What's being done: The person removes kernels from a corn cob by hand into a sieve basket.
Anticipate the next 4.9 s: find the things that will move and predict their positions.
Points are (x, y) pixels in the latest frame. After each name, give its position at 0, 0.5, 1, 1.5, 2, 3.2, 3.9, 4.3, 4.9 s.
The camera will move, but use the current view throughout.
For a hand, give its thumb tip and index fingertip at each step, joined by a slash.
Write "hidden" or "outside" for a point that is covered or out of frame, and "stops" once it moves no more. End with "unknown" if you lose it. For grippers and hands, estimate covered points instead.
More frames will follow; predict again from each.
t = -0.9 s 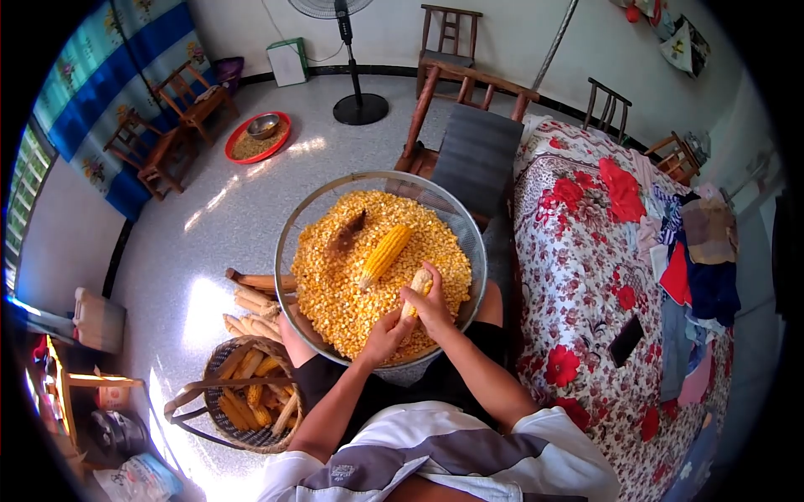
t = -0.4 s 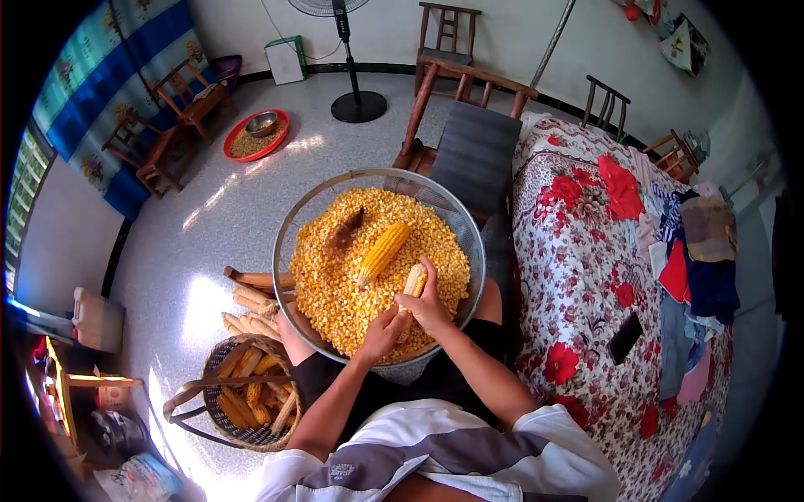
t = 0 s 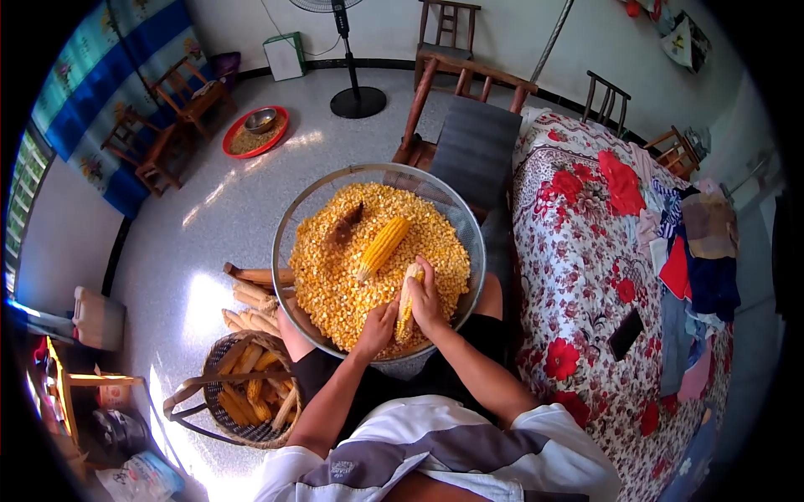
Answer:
partly shelled corn cob: (407, 302) (403, 301) (410, 292) (402, 293) stops
left hand: (396, 303)/(403, 316) (388, 297)/(398, 302) (398, 302)/(406, 310) (400, 302)/(407, 307) (391, 298)/(404, 311) (388, 296)/(401, 309) stops
right hand: (412, 278)/(418, 257) (409, 275)/(415, 258) (420, 270)/(426, 254) (418, 267)/(414, 251) (409, 263)/(404, 252) (410, 258)/(405, 253) (398, 274)/(398, 259) (406, 265)/(397, 256) (406, 266)/(405, 261)

